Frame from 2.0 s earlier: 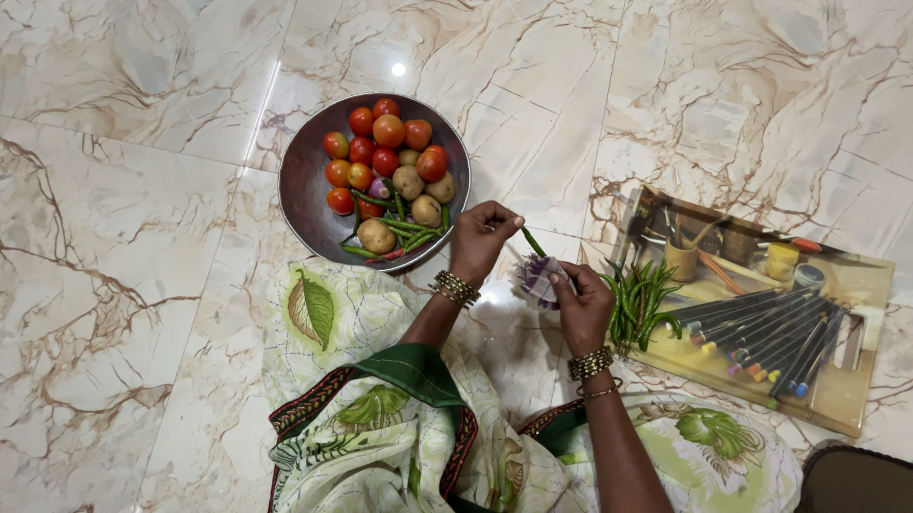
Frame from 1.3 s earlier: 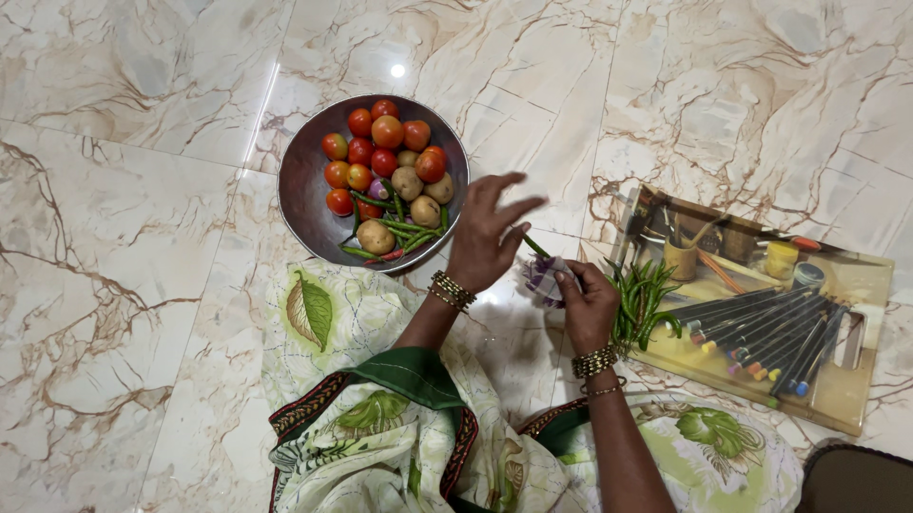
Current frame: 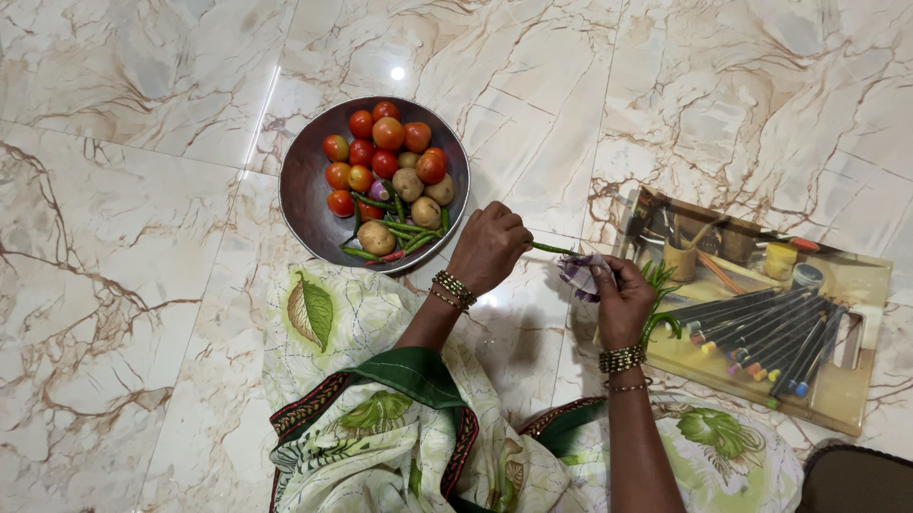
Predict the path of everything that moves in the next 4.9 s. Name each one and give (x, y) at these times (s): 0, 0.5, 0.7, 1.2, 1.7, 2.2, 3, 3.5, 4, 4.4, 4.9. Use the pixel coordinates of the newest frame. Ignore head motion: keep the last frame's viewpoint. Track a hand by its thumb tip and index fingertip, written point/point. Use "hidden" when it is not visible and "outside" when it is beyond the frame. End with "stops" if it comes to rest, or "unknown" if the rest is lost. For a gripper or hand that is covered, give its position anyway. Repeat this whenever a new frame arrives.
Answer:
purple checked cloth: (582, 275) (587, 272) (591, 270) (579, 274) (559, 272) (583, 269) (579, 260) (556, 265) (565, 265) (573, 266) (577, 269)
green chili: (556, 251) (554, 235) (556, 217) (583, 229) (570, 214) (572, 219) (585, 228) (563, 231) (594, 248) (602, 255) (609, 253)
left hand: (529, 246)/(524, 243) (524, 236)/(518, 234) (523, 225)/(517, 223) (557, 250)/(557, 251) (548, 240)/(549, 240) (551, 242)/(551, 243) (565, 269)/(568, 264) (560, 269)/(567, 252) (563, 270)/(570, 257) (568, 274)/(564, 265) (561, 284)/(567, 265)
right hand: (595, 267)/(598, 258) (601, 267)/(605, 256) (605, 265)/(611, 253) (611, 263)/(589, 254) (577, 278)/(572, 249) (600, 262)/(590, 254) (576, 270)/(585, 255) (584, 281)/(565, 263) (573, 271)/(589, 251) (575, 270)/(585, 262) (582, 268)/(590, 267)

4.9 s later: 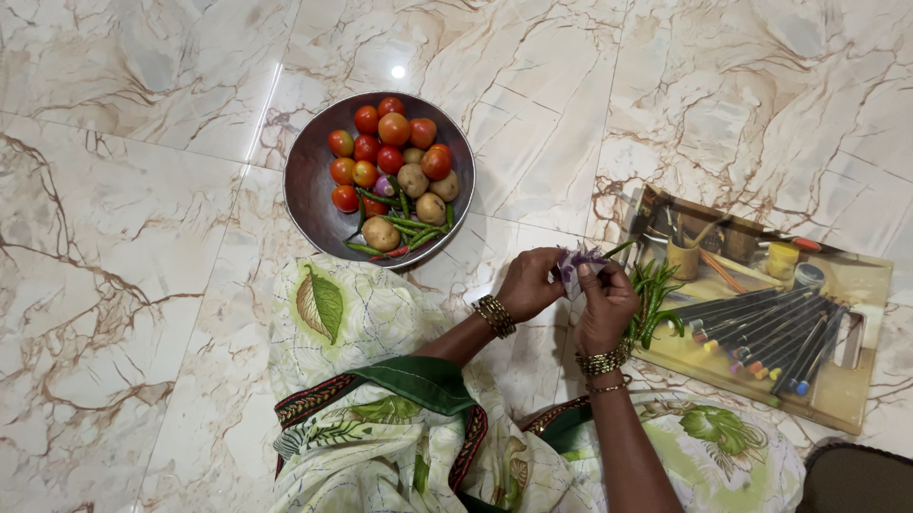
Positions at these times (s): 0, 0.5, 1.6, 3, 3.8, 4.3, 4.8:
purple checked cloth: (579, 269) (587, 266) (602, 265) (617, 261) (632, 261) (647, 260) (659, 260)
green chili: (611, 254) (620, 252) (585, 283) (594, 283) (602, 282) (608, 282) (602, 252)
left hand: (563, 284)/(569, 265) (573, 288)/(574, 272) (579, 291)/(565, 287) (581, 294)/(566, 291) (579, 295)/(564, 292) (578, 295)/(564, 294) (574, 268)/(574, 274)
right hand: (584, 268)/(592, 267) (593, 265)/(601, 261) (616, 260)/(624, 266) (635, 258)/(639, 264) (649, 257)/(654, 260) (670, 258)/(672, 257) (682, 264)/(677, 250)

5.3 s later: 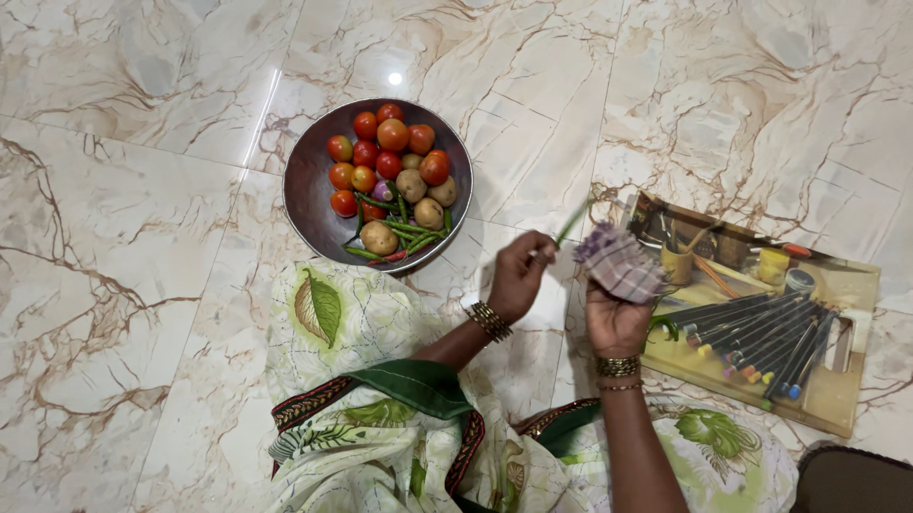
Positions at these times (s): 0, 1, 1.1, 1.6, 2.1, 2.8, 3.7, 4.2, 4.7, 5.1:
purple checked cloth: (621, 262) (589, 260) (589, 260) (593, 259) (597, 255) (641, 255) (593, 256) (704, 261) (865, 318) (868, 322)
green chili: (572, 222) hidden hidden hidden hidden (598, 270) (597, 275) (597, 278) (614, 312) hidden
left hand: (555, 248)/(557, 252) (561, 275)/(558, 275) (562, 275)/(557, 280) (564, 280)/(560, 285) (571, 278)/(566, 282) (569, 278)/(563, 283) (561, 278)/(565, 281) (568, 287)/(562, 296) (603, 317)/(604, 321) (606, 332)/(609, 334)
right hand: (656, 274)/(637, 250) (575, 276)/(580, 271) (576, 272)/(583, 271) (579, 273)/(584, 271) (586, 271)/(592, 266) (634, 264)/(635, 263) (578, 273)/(587, 265) (695, 275)/(704, 268) (859, 323)/(855, 324) (858, 327)/(858, 327)

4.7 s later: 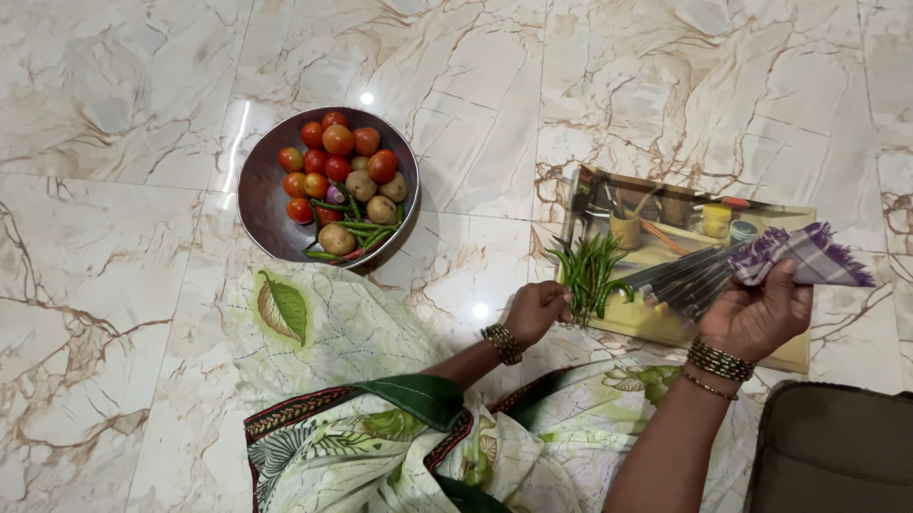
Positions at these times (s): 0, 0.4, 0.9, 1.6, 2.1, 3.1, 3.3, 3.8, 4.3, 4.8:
purple checked cloth: (799, 256) (803, 260) (765, 243) (747, 240) (729, 239) (551, 252) (548, 262) (527, 250) (538, 252) (556, 250)
green chili: (331, 207) (331, 207) hidden hidden hidden (545, 220) (546, 229) (555, 232) (562, 227) (571, 235)
left hand: (567, 296)/(571, 300) (572, 309)/(576, 311) (374, 207)/(370, 199) (314, 191)/(315, 189) (316, 197)/(311, 195) (509, 257)/(513, 246) (511, 257)/(515, 248) (509, 269)/(512, 260) (517, 276)/(515, 272) (532, 279)/(529, 276)
right hand: (794, 262)/(792, 264) (795, 266)/(796, 267) (767, 250)/(765, 249) (752, 246)/(748, 242) (734, 249)/(735, 240) (584, 252)/(559, 239) (573, 252)/(541, 241) (551, 265)/(542, 267) (539, 258)/(541, 248) (562, 250)/(558, 253)

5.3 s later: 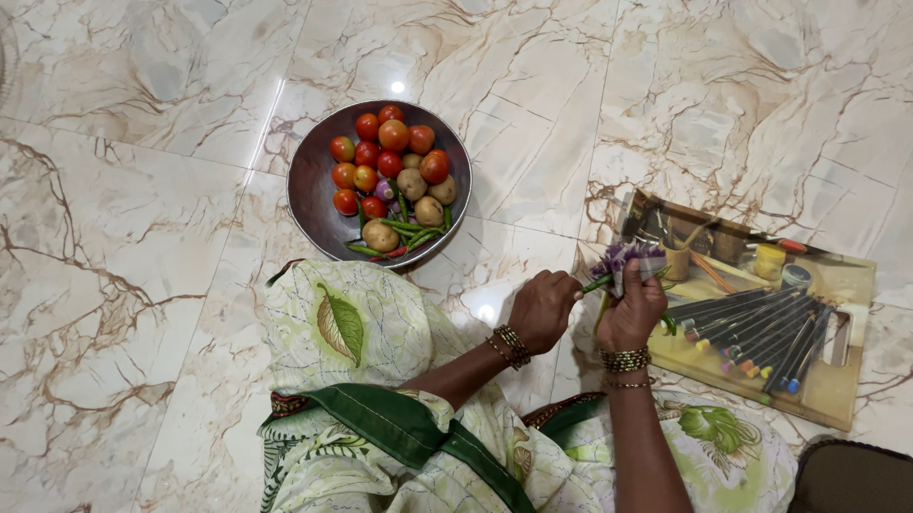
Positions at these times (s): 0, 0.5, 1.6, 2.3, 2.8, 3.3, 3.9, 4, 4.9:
purple checked cloth: (629, 264) (605, 264) (646, 263) (578, 271) (555, 280) (560, 283) (552, 286) (546, 290) (589, 271)
green chili: (598, 284) (588, 285) (608, 287) (599, 251) (547, 263) (555, 269) (551, 266) (545, 263) (611, 236)
left hand: (576, 292)/(572, 294) (580, 295)/(569, 295) (579, 298)/(570, 296) (547, 281)/(554, 264) (541, 243)/(537, 248) (559, 264)/(565, 259) (551, 253)/(561, 240) (542, 244)/(546, 230) (538, 261)/(543, 264)
right hand: (636, 262)/(630, 265) (614, 263)/(610, 260) (654, 262)/(648, 263) (580, 277)/(581, 263) (559, 286)/(558, 263) (558, 287)/(558, 276) (556, 286)/(547, 281) (552, 291)/(542, 286) (594, 268)/(588, 266)

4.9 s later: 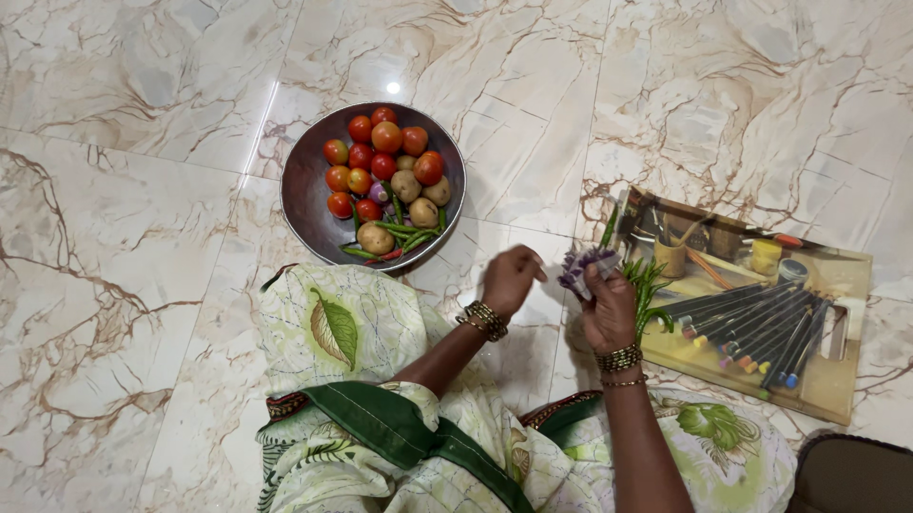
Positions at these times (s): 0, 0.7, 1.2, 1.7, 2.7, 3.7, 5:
purple checked cloth: (586, 269) (585, 267) (617, 264) (595, 265) (613, 269) (654, 267) (851, 330)
green chili: (608, 234) (606, 235) (594, 285) (620, 234) (594, 297) (608, 282) (636, 319)
left hand: (535, 260)/(540, 263) (572, 290)/(562, 287) (576, 296)/(569, 303) (569, 288)/(570, 295) (582, 311)/(569, 315) (582, 288)/(570, 299) (632, 332)/(615, 333)
right hand: (591, 266)/(585, 264) (597, 264)/(587, 275) (634, 261)/(627, 264) (601, 263)/(593, 259) (622, 264)/(623, 264) (656, 262)/(660, 254) (875, 330)/(868, 324)

